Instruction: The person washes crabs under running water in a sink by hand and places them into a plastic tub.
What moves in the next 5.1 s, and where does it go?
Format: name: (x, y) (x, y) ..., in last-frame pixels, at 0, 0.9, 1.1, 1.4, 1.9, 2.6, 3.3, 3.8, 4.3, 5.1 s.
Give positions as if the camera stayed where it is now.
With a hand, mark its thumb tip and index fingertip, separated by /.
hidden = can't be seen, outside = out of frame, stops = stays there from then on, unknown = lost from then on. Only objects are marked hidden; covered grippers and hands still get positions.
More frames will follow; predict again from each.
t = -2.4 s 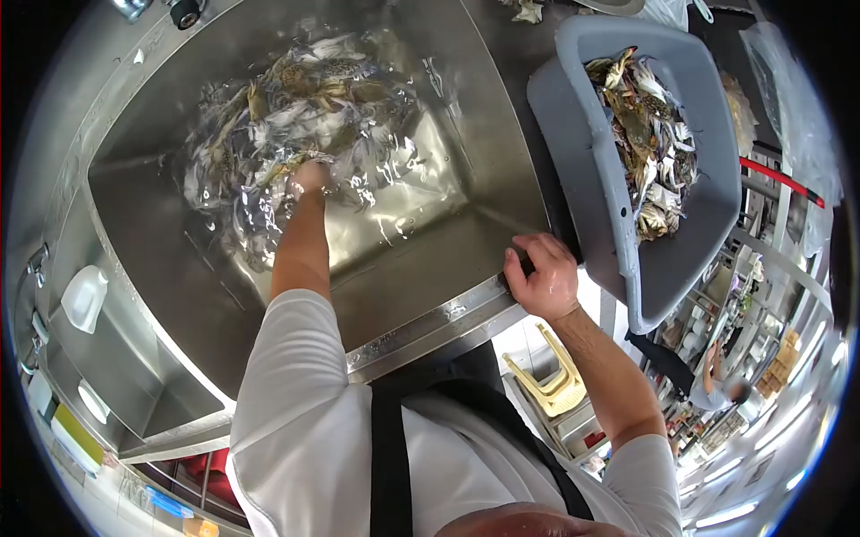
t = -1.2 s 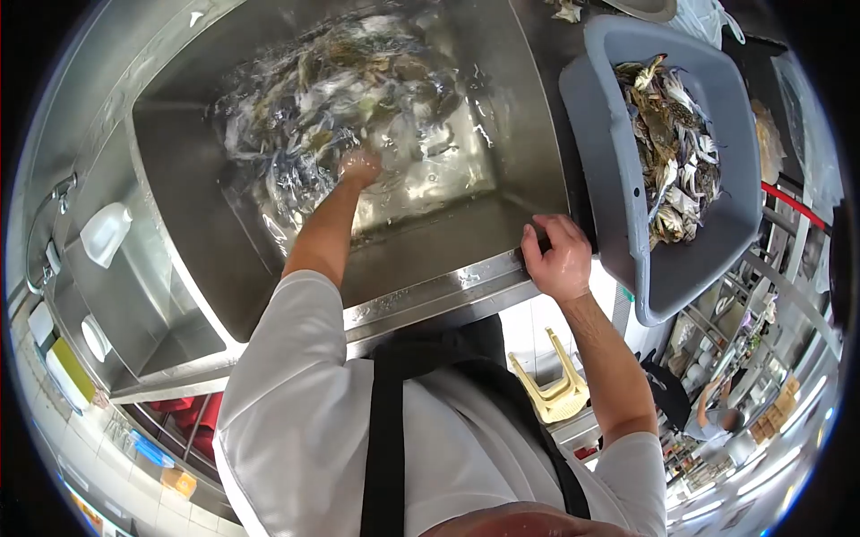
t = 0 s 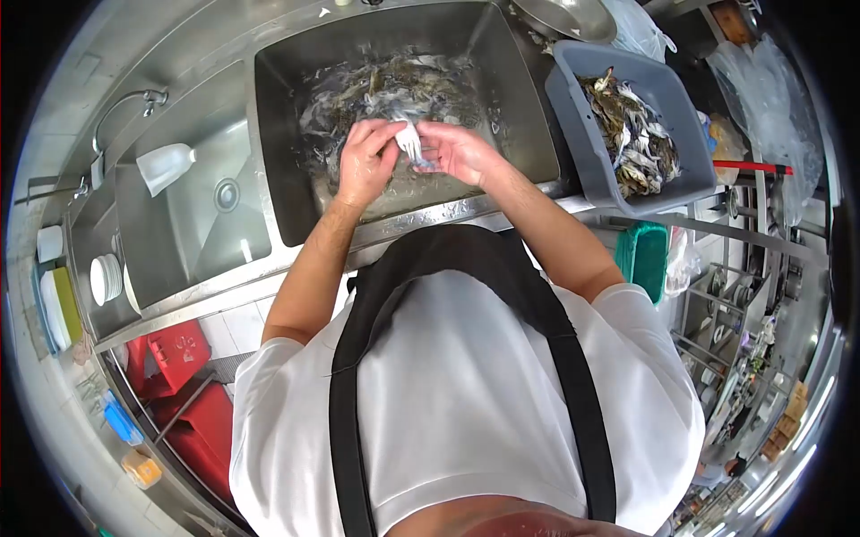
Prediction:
white crab piece: (410, 142) (401, 133) (406, 133) (422, 130) (489, 133) (607, 64) hidden hidden hidden hidden
white crab piece with bent legs: hidden hidden hidden hidden hidden hidden hidden (414, 93) (405, 110) (420, 116)
left hand: (393, 143)/(405, 126) (382, 137)/(384, 133) (390, 139)/(391, 136) (398, 126)/(403, 126) (342, 189)/(343, 173) (375, 152)/(373, 152) (440, 85)/(441, 77) (403, 80)/(414, 83) (398, 124)/(391, 119) (402, 119)/(403, 119)
right hand: (426, 118)/(410, 132) (411, 138)/(411, 128) (407, 141)/(408, 128) (416, 134)/(419, 125) (482, 150)/(486, 150) (600, 69)/(617, 53) (579, 117)/(591, 100) (470, 110)/(473, 106) (410, 120)/(408, 116) (416, 127)/(417, 119)

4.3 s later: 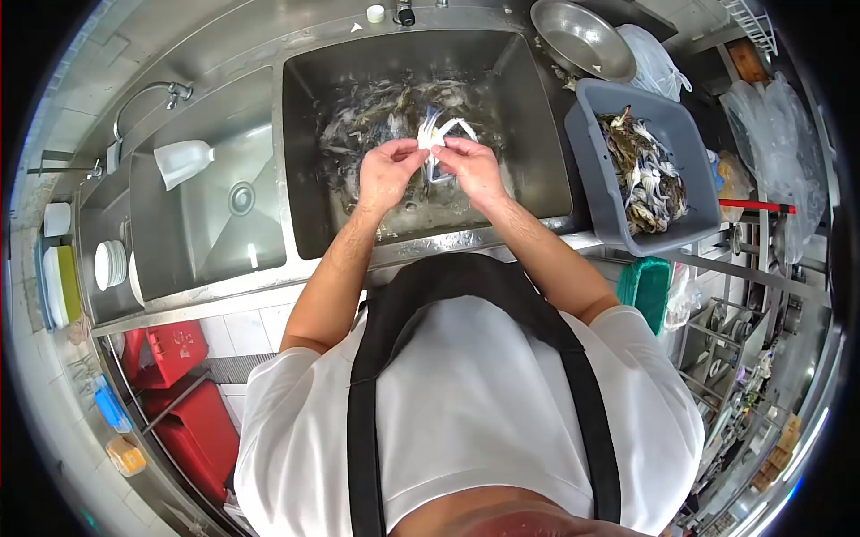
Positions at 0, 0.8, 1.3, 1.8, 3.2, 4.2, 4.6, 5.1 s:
white crab piece with bent legs: (433, 138) (445, 145) (474, 144) (463, 136) (651, 111) hidden hidden hidden
white crab piece with blue claw: hidden hidden hidden hidden hidden (434, 135) (455, 115) (452, 113)
left hand: (425, 152)/(417, 146) (427, 147)/(429, 146) (387, 187)/(382, 188) (421, 19)/(401, 15) (378, 141)/(367, 138) (425, 141)/(434, 113) (437, 127)/(435, 123) (445, 127)/(446, 123)
right hand: (436, 149)/(434, 144) (442, 157)/(442, 148) (463, 153)/(465, 149) (457, 134)/(457, 135) (648, 118)/(663, 113) (445, 135)/(439, 107) (462, 123)/(458, 112) (460, 126)/(461, 111)

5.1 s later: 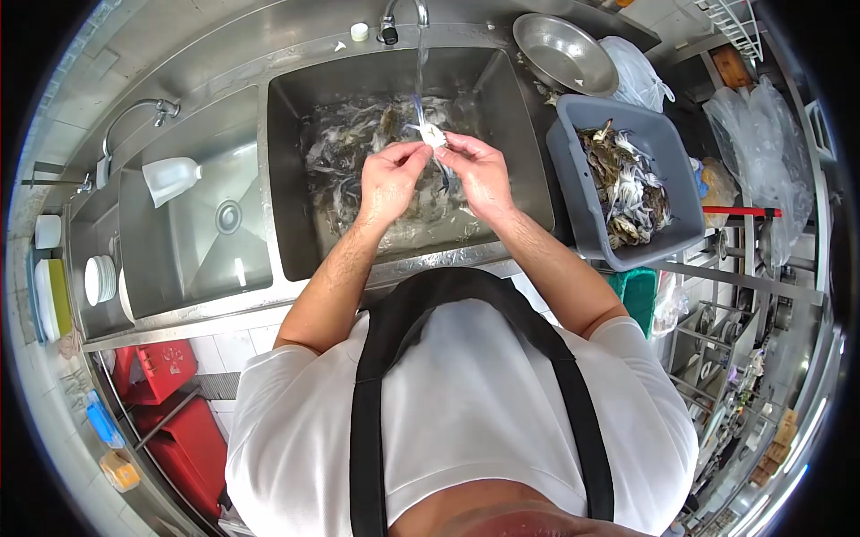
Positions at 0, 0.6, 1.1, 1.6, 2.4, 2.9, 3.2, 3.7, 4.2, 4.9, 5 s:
white crab piece with blue claw: (431, 137) (437, 130) (435, 132) (433, 140) (439, 110) (416, 112) (419, 94) (529, 75) hidden hidden hidden
left hand: (425, 152)/(426, 146) (425, 148)/(427, 143) (427, 147)/(428, 142) (409, 143)/(410, 144) (422, 89)/(424, 89) (458, 29)/(456, 28) (409, 62)/(408, 64) (374, 184)/(370, 184) (388, 165)/(380, 164) (409, 158)/(412, 147) (418, 159)/(419, 151)
right hand: (440, 151)/(440, 135) (448, 140)/(448, 125) (443, 147)/(443, 132) (445, 144)/(442, 132) (440, 102)/(442, 99) (406, 98)/(414, 96) (405, 88)/(414, 88) (513, 78)/(527, 73) (535, 125)/(539, 117) (435, 142)/(429, 137) (436, 150)/(432, 142)

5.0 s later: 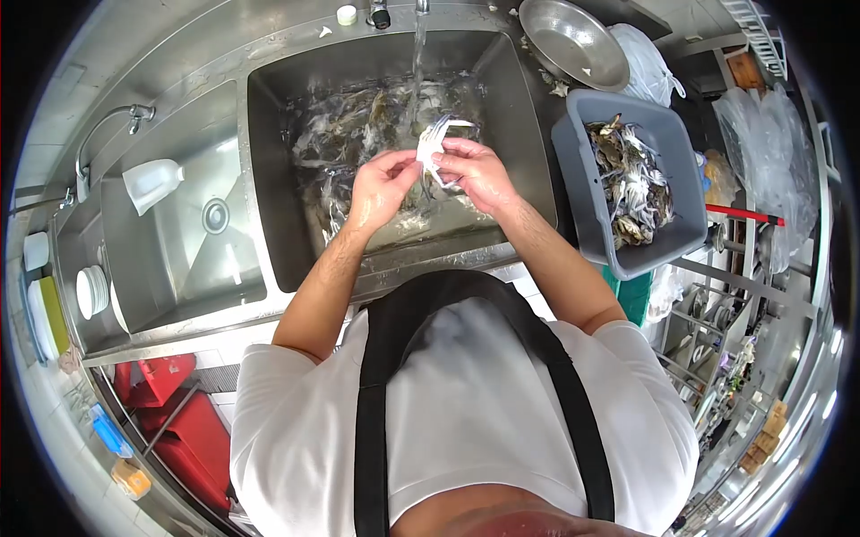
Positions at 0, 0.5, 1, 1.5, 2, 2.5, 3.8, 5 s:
left hand: (417, 167)/(418, 156) (429, 171)/(426, 163) (435, 167)/(431, 160) (435, 169)/(429, 164) (432, 168)/(425, 163) (431, 165)/(429, 155) (445, 61)/(447, 59) (368, 143)/(363, 141)
right hand: (438, 157)/(432, 146) (444, 165)/(440, 153) (447, 161)/(445, 148) (446, 164)/(444, 151) (440, 166)/(441, 152) (447, 164)/(443, 152) (425, 140)/(426, 131) (625, 143)/(635, 131)

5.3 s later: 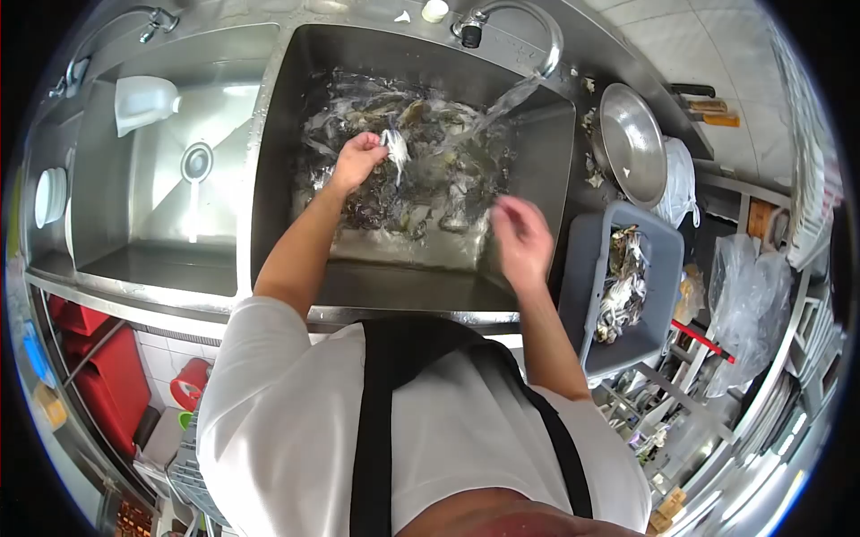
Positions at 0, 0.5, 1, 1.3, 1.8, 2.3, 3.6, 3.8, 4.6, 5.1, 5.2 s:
white crab piece with blue legs: (395, 146) (468, 207) (485, 245) (486, 253) (486, 253) (488, 253) (491, 256) (490, 256) (483, 260) (486, 255) (486, 254)
left hand: (386, 149)/(382, 147) (438, 223)/(443, 205) (464, 259)/(469, 239) (470, 267)/(469, 251) (467, 264)/(469, 249) (473, 265)/(473, 248) (476, 270)/(475, 257) (473, 269)/(471, 254) (446, 239)/(441, 235) (470, 266)/(469, 252) (471, 264)/(469, 251)
right hand: (497, 214)/(503, 201) (471, 226)/(470, 205) (496, 261)/(496, 242) (485, 269)/(486, 255) (486, 268)/(488, 259) stops

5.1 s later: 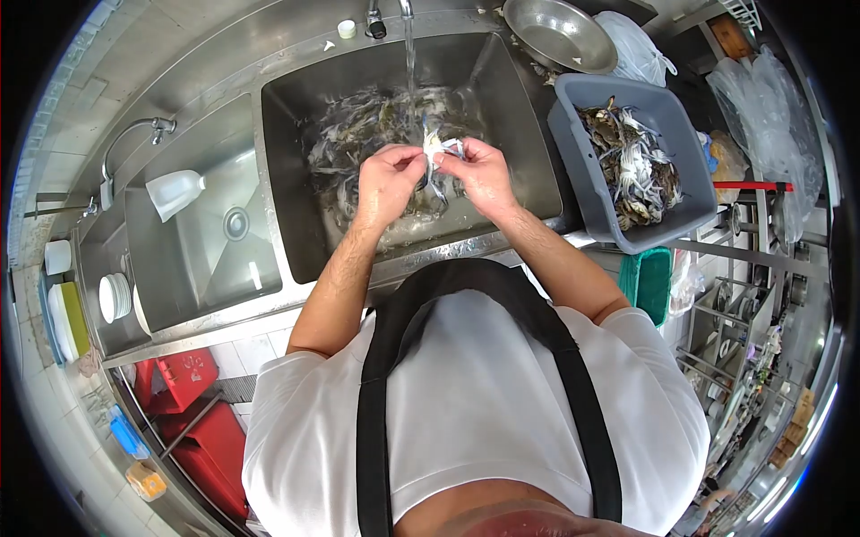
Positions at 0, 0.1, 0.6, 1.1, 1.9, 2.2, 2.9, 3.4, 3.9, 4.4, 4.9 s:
left hand: (422, 159)/(421, 152) (423, 157)/(421, 152) (412, 144)/(413, 141) (423, 153)/(420, 146) (428, 155)/(423, 149) (421, 156)/(417, 151) (428, 157)/(422, 150) (413, 155)/(411, 148) (423, 159)/(424, 152) (431, 160)/(428, 156) (422, 158)/(420, 155)

